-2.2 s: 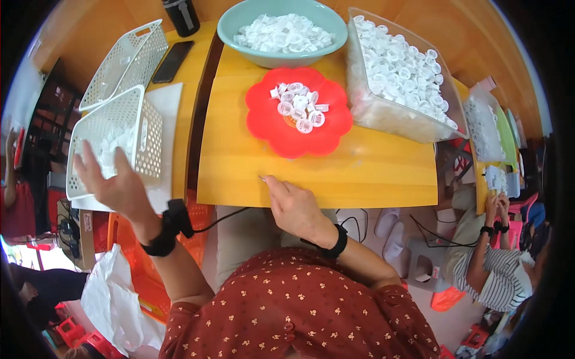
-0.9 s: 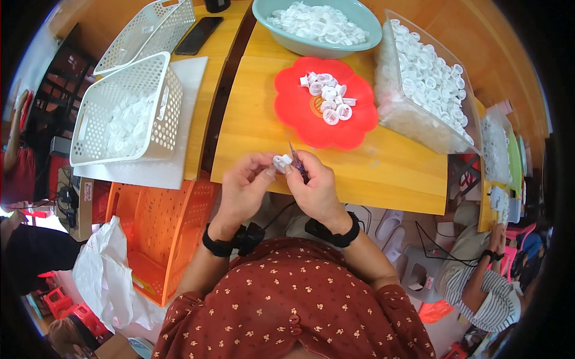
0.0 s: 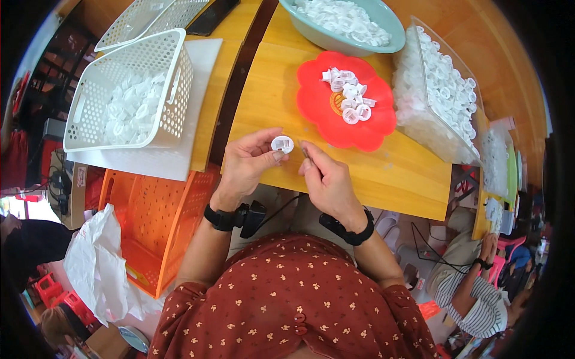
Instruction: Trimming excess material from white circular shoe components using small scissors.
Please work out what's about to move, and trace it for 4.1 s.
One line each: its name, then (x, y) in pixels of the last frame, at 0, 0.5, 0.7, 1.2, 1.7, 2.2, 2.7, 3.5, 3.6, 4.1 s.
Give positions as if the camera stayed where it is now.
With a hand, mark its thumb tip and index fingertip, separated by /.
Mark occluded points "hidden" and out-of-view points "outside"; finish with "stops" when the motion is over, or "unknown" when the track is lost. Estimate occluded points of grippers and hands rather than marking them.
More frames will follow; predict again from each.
small scissors: (306, 154) (293, 160) (292, 159) (295, 159) (296, 157) (295, 158) (295, 158) (292, 158) hidden hidden
left hand: (280, 154)/(281, 132) (280, 155)/(281, 135) (280, 156)/(281, 136) (282, 157)/(283, 137) (284, 157)/(285, 138) (283, 158)/(286, 141) (283, 153)/(285, 134) (286, 155)/(288, 140) stops
right hand: (305, 163)/(303, 147) (298, 172)/(292, 146) (297, 173)/(290, 146) (303, 172)/(292, 150) (305, 172)/(296, 154) (301, 170)/(296, 160) (298, 169)/(288, 159) (295, 170)/(292, 166) (296, 173)/(295, 167) (305, 181)/(305, 167)

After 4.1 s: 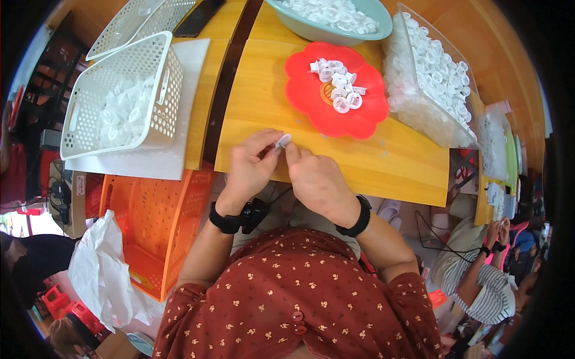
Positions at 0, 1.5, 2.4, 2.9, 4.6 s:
small scissors: hidden (321, 158) (299, 147) (286, 155) (290, 148)
white circular shoe component: (341, 105) (338, 108) (281, 148) (273, 140) (277, 141)
left hand: (277, 149)/(284, 136) (330, 106)/(340, 102) (275, 148)/(278, 134) (273, 148)/(274, 129) (278, 149)/(279, 130)
right hand: (301, 172)/(300, 159) (322, 168)/(315, 156) (293, 150)/(292, 141) (290, 166)/(285, 144) (300, 163)/(292, 144)

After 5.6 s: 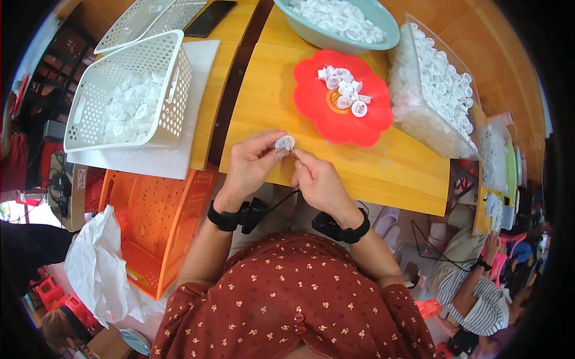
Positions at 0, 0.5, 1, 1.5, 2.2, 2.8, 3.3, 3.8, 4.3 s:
small scissors: (296, 156) (295, 156) (292, 155) (292, 155) (292, 155) (304, 154) (323, 166) (333, 156) (347, 156)
left hand: (284, 153)/(286, 134) (285, 151)/(286, 136) (286, 151)/(287, 137) (281, 152)/(285, 138) (281, 152)/(285, 138) (154, 85)/(129, 60) (340, 102)/(355, 85) (329, 110)/(327, 89) (311, 113)/(315, 98)
right hand: (298, 167)/(290, 156) (296, 163)/(287, 148) (292, 164)/(288, 155) (298, 173)/(297, 161) (306, 178)/(304, 154) (311, 172)/(307, 152) (321, 171)/(312, 158) (329, 167)/(321, 152) (344, 159)/(343, 137)

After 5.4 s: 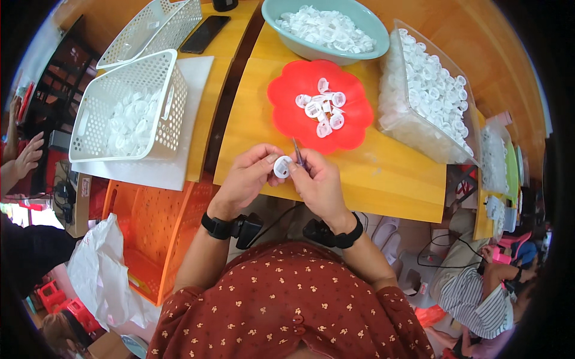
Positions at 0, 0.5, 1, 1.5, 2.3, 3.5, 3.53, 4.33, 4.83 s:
small scissors: (299, 156) (302, 144) (282, 167) (282, 161) (282, 162) hidden hidden (282, 162) (282, 163)
white circular shoe component: (283, 167) (271, 153) (271, 153) (271, 153) (270, 153) (272, 152) (272, 151) (274, 153) (275, 155)
left hand: (270, 156)/(283, 152) (266, 159)/(269, 142) (265, 157)/(270, 141) unknown
right hand: (291, 166)/(289, 161) (294, 153)/(290, 150) (288, 181)/(283, 156) (290, 180)/(282, 153) (290, 178)/(281, 156) (293, 171)/(289, 164) (291, 170)/(287, 163) (285, 175)/(278, 158) (290, 184)/(289, 167)

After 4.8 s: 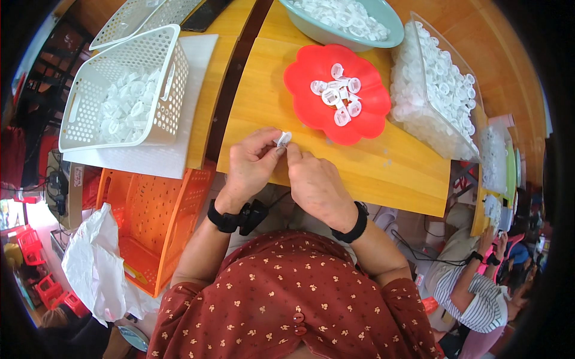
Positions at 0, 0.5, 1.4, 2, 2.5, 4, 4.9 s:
small scissors: (291, 149) (290, 149) (324, 155) (330, 156) (300, 153) (292, 152) (292, 151)
white circular shoe component: (341, 117) (341, 117) (341, 117) (326, 117) (281, 152) (277, 141) (279, 141)
left hand: (282, 147)/(283, 133) (282, 146)/(283, 132) (279, 95)/(281, 72) (320, 116)/(326, 110) (275, 150)/(280, 142) (273, 147)/(277, 132) (277, 147)/(280, 132)
right hand: (299, 172)/(298, 154) (305, 174)/(304, 148) (323, 167)/(319, 150) (328, 167)/(322, 153) (290, 156)/(292, 153) (300, 162)/(284, 143) (303, 164)/(293, 149)

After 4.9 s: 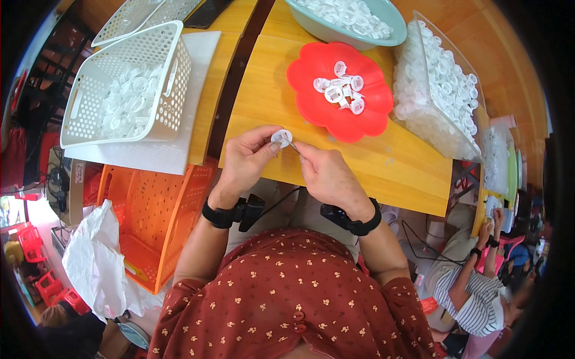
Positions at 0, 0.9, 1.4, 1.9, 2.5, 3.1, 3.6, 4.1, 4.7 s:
right hand: (305, 161)/(296, 146) (299, 157)/(295, 152) (296, 158)/(291, 157) (291, 157)/(286, 157) (295, 168)/(293, 156) (299, 161)/(300, 156) (296, 153)/(288, 156) (295, 160)/(293, 155) (304, 164)/(303, 148)

